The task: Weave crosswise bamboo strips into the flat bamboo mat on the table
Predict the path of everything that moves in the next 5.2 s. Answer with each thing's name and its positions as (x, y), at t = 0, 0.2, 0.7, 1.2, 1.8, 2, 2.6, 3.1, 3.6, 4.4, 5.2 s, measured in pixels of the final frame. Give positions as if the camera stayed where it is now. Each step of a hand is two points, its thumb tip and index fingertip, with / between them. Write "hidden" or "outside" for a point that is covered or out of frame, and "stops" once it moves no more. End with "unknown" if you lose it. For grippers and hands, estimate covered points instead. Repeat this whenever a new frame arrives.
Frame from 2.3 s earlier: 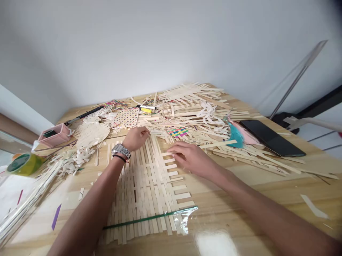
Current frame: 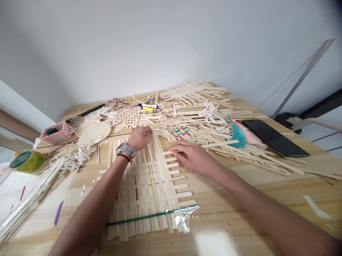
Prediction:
long flat pale bamboo strip: (201, 146) (201, 147) (200, 150) (200, 153) stops
left hand: (148, 134)/(152, 135) (149, 134)/(153, 135) (148, 136)/(153, 134) (149, 136)/(153, 132) (147, 132)/(151, 133) (148, 133)/(153, 134) (150, 136)/(154, 132) (150, 139)/(155, 133) (151, 135)/(154, 131) (152, 131)/(153, 132) (156, 146)/(157, 137)

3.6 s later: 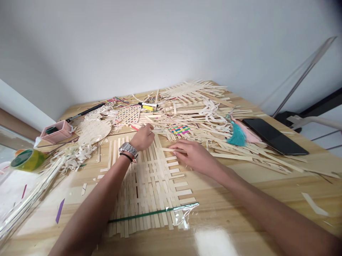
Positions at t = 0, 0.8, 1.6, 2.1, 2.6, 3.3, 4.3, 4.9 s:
long flat pale bamboo strip: (199, 153) (199, 152) (201, 151) (198, 150) (195, 148) (197, 148) (198, 145) (197, 143)
left hand: (151, 133)/(154, 130) (152, 129)/(153, 131) (156, 145)/(157, 136) (149, 144)/(152, 141) stops

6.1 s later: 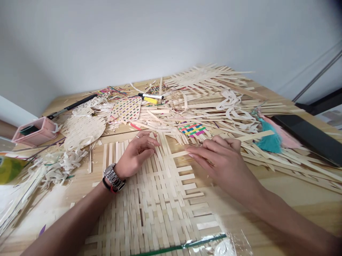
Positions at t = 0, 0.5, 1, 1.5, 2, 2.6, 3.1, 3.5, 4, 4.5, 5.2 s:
long flat pale bamboo strip: (218, 144) (214, 147) (213, 148) stops
left hand: (154, 151)/(161, 147) (154, 148)/(160, 147) (150, 142)/(154, 128) (145, 145)/(151, 136) (146, 145)/(151, 133) (146, 141)/(149, 133) (147, 142)/(148, 133) (147, 142)/(147, 133) (146, 145)/(151, 136) stops

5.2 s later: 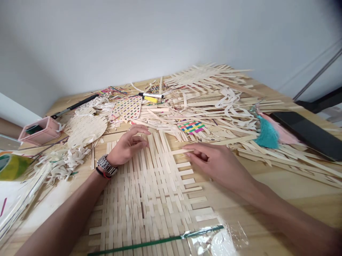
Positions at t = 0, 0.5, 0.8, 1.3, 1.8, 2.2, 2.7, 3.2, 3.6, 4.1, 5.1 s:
long flat pale bamboo strip: (209, 144) (209, 145) (209, 145) (209, 146) (208, 145) (208, 147) (203, 153) (201, 153) (200, 153) (199, 153) (199, 151)
left hand: (147, 143)/(150, 136) (147, 143)/(150, 136) (147, 141)/(149, 135) (147, 141)/(149, 135) (146, 145)/(151, 136) (146, 144)/(150, 136) (146, 145)/(151, 137) (145, 145)/(151, 137) (145, 146)/(151, 137) (146, 146)/(151, 136) (138, 139)/(142, 134)
right hand: (190, 152)/(182, 150) (188, 153)/(180, 152) (187, 153)/(179, 152) (187, 153)/(180, 153) (189, 152)/(183, 151) (189, 152)/(186, 152) (185, 155)/(181, 155) (184, 155)/(177, 153) stops

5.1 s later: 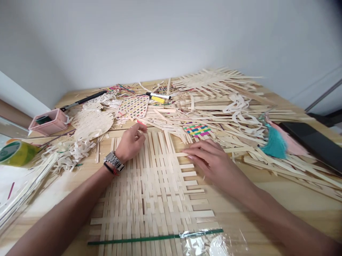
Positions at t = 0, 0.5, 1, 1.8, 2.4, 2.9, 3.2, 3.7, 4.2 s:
long flat pale bamboo strip: (204, 153) (202, 154) (202, 153) (199, 153) (198, 152) (201, 152) (200, 152) (199, 152) (197, 151)
left hand: (143, 137)/(147, 132) (146, 139)/(149, 133) (145, 141)/(150, 129) (145, 134)/(148, 129) (151, 134)/(151, 131) (145, 144)/(144, 133) (144, 149)/(143, 139) (146, 157)/(149, 146) (146, 156)/(151, 148)

